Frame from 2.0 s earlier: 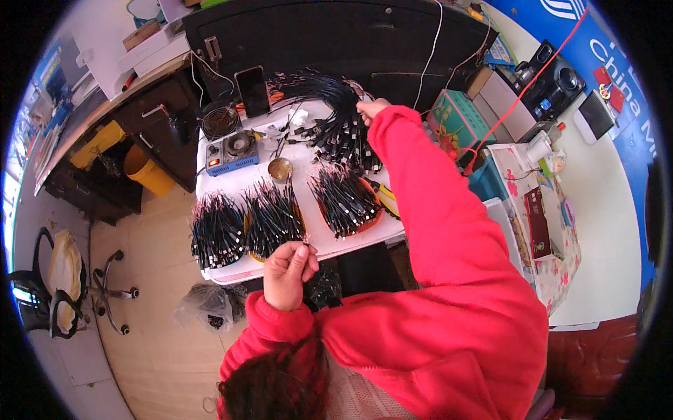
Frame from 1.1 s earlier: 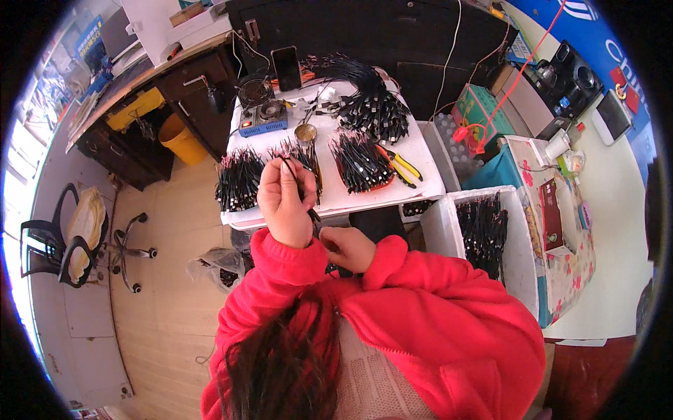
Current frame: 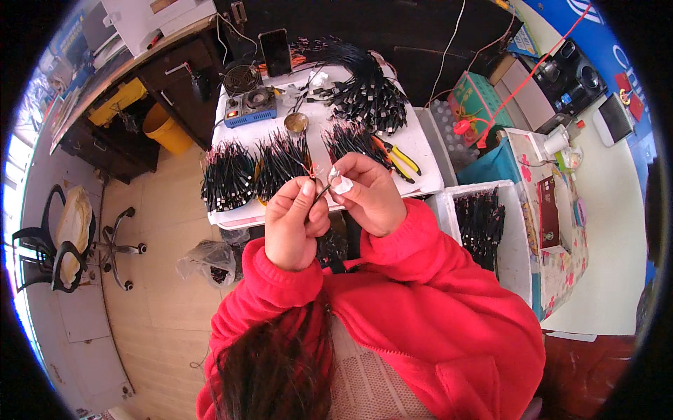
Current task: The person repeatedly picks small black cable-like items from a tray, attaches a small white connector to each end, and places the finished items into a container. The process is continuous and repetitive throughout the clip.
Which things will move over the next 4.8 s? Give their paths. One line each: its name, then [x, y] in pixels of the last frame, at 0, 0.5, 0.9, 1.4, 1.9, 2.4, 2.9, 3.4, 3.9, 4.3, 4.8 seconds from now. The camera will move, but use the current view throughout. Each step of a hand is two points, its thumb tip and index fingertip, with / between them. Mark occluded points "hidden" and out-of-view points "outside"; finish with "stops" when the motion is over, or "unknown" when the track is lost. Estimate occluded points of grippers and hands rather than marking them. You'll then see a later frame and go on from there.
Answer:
bunch of short black cables: [312, 199] [324, 198] [331, 204] [333, 207] [335, 209] [333, 211] [339, 219] [328, 201] [313, 207] [315, 233] [326, 242]
long black USB cable: [316, 205] [326, 220] [334, 247] [336, 258] hidden hidden hidden hidden hidden [316, 273] [350, 289]
left hand: [308, 183]/[319, 190] [316, 190]/[327, 202] [325, 201]/[325, 195] [329, 203]/[330, 202] [327, 203]/[340, 215] [323, 207]/[337, 212] [334, 217]/[345, 219] [326, 201]/[336, 203] [318, 209]/[320, 206] [311, 229]/[321, 235] [323, 235]/[329, 249]
right hand: [340, 179]/[338, 173] [343, 184]/[335, 178] [337, 197]/[352, 197] [344, 201]/[355, 200] [349, 205]/[347, 194] [348, 202]/[349, 192] [345, 203]/[334, 192] [332, 187]/[327, 175] [318, 192]/[330, 195] [369, 172]/[364, 181] [350, 239]/[343, 229]

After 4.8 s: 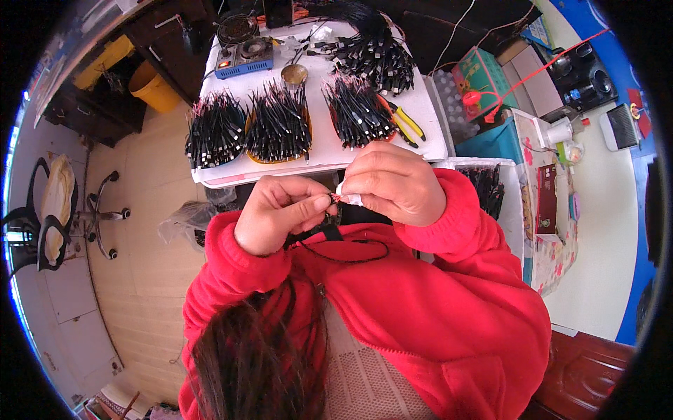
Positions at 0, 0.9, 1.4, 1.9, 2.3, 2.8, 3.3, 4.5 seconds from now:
bunch of short black cables: [327, 204] [330, 199] [322, 209] [316, 211] [318, 226] [316, 236] [319, 223] [312, 211]
long black USB cable: [352, 260] [347, 242] [344, 233] [337, 231] [340, 243] [343, 268] [345, 262] [334, 233]
left hand: [324, 196]/[329, 212] [323, 212]/[325, 198] [324, 219]/[326, 208] [312, 210]/[319, 207] [316, 226]/[324, 226] [301, 233]/[314, 232] [306, 215]/[316, 216] [308, 209]/[314, 205]
right hand: [356, 202]/[349, 190] [347, 204]/[349, 199] [344, 208]/[343, 197] [342, 209]/[341, 196] [343, 223]/[335, 210] [374, 178]/[377, 165] [339, 220]/[333, 210] [332, 212]/[328, 199]

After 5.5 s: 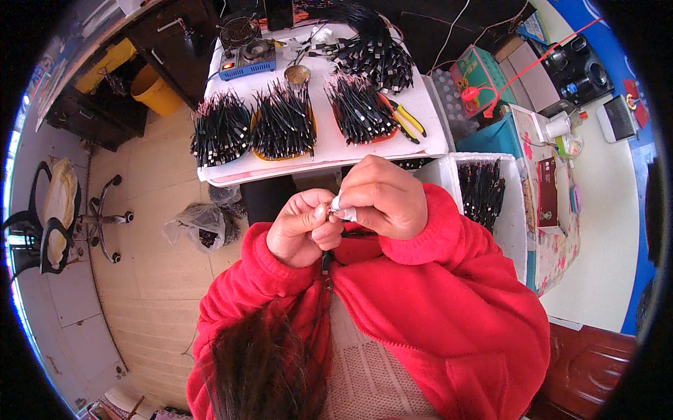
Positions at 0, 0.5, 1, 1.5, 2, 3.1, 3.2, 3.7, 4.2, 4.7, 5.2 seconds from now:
bunch of short black cables: [329, 214] [315, 211] [317, 193] hidden hidden hidden hidden hidden hidden [319, 112] [601, 206]
long black USB cable: [347, 235] [343, 226] [340, 214] [306, 174] [305, 188] [307, 183] [305, 186] [295, 192] [345, 201] [423, 214] [519, 233]
left hand: [317, 207]/[332, 212] [321, 216]/[323, 211] [318, 195]/[321, 191] [306, 64]/[304, 60] [288, 84]/[285, 83] [261, 62]/[259, 57] [251, 59]/[249, 56] [242, 61]/[239, 59] [245, 60]/[244, 60] [314, 121]/[315, 114] [362, 167]/[368, 142]
right hand: [344, 210]/[343, 200] [347, 209]/[342, 192] [341, 186]/[341, 177] [321, 216]/[324, 215] [316, 220]/[320, 221] [318, 219]/[323, 220] [318, 220]/[321, 219] [317, 220]/[320, 223] [326, 214]/[328, 215] [343, 181]/[334, 161] [569, 237]/[557, 231]

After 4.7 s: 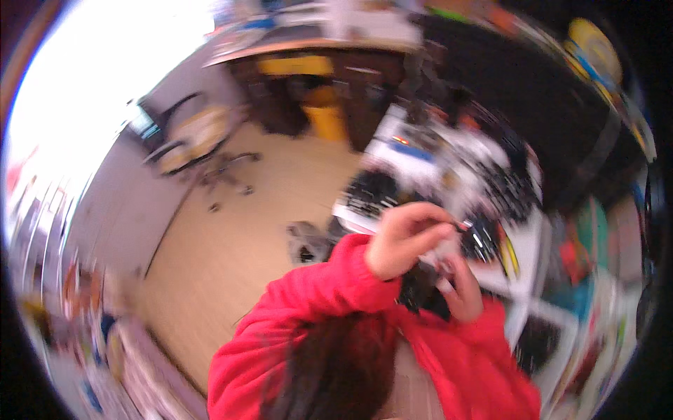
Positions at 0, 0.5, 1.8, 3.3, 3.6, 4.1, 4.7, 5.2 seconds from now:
long black USB cable: [478, 335] [535, 381] hidden hidden hidden hidden hidden hidden
short black cable: hidden hidden [352, 174] [350, 173] [354, 176] [269, 222] hidden hidden
short black cable: hidden hidden [448, 192] [380, 163] [402, 158] [412, 249] [424, 309] [406, 296]
left hand: [446, 230]/[449, 224] [459, 277]/[472, 261] [355, 180]/[349, 179] [349, 176]/[351, 176] [362, 174]/[358, 174] [269, 214]/[270, 217] [349, 281]/[350, 278] [338, 260]/[339, 261]
right hand: [439, 280]/[441, 263] [571, 401]/[565, 393] [433, 211]/[440, 210] [377, 171]/[385, 171] [406, 172]/[412, 175] [428, 264]/[428, 266] [429, 305]/[430, 308] [420, 299]/[420, 303]

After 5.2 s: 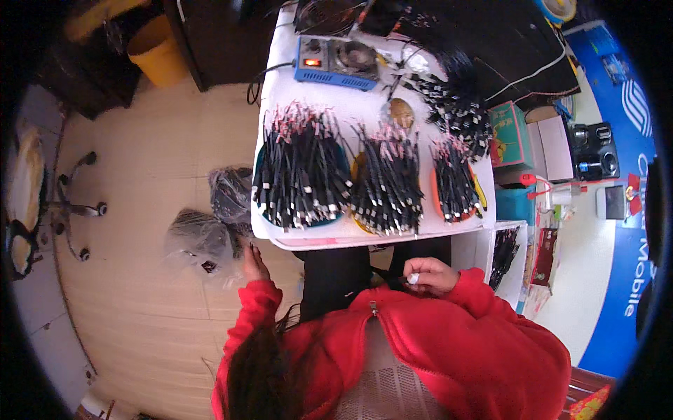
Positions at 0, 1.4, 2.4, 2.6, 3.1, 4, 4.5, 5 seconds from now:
short black cable: [391, 280] [414, 251] hidden hidden hidden [460, 266] [465, 283] [461, 298]
short black cable: hidden [285, 116] [306, 280] [307, 281] [325, 287] [450, 281] [461, 289] [458, 302]
left hand: [255, 247]/[254, 245] [288, 113]/[274, 101] [273, 242]/[290, 239] [274, 242]/[289, 243] [306, 251]/[324, 251] [454, 276]/[463, 273] [459, 284]/[465, 270] [458, 293]/[461, 286]
right hand: [411, 279]/[411, 281] [445, 257]/[441, 263] [349, 193]/[354, 189] [355, 188]/[358, 185] [356, 182]/[357, 177] [479, 274]/[472, 263] [483, 282]/[479, 275] [476, 297]/[482, 288]

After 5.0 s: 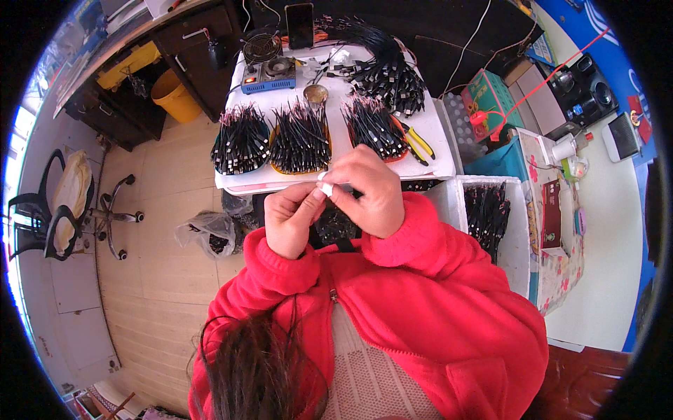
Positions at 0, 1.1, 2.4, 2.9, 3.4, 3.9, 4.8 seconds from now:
short black cable: [319, 191] [324, 188] [340, 197] [331, 178] [334, 177] [338, 162] [358, 173]
short black cable: [317, 195] [322, 192] [339, 200] [331, 181] [334, 180] [339, 165] [358, 176]
short black cable: hidden hidden hidden [382, 119] [398, 119] [395, 156] [364, 168]
left hand: [321, 190]/[331, 188] [314, 187]/[329, 190] [335, 200]/[348, 203] [328, 178]/[336, 182] [331, 161]/[341, 165] [326, 136]/[340, 133] [355, 168]/[365, 171]
right hand: [328, 185]/[330, 176] [337, 188]/[335, 182] [349, 186]/[340, 182] [382, 127]/[389, 125] [403, 130]/[408, 130] [387, 149]/[394, 156] [370, 163]/[372, 154]

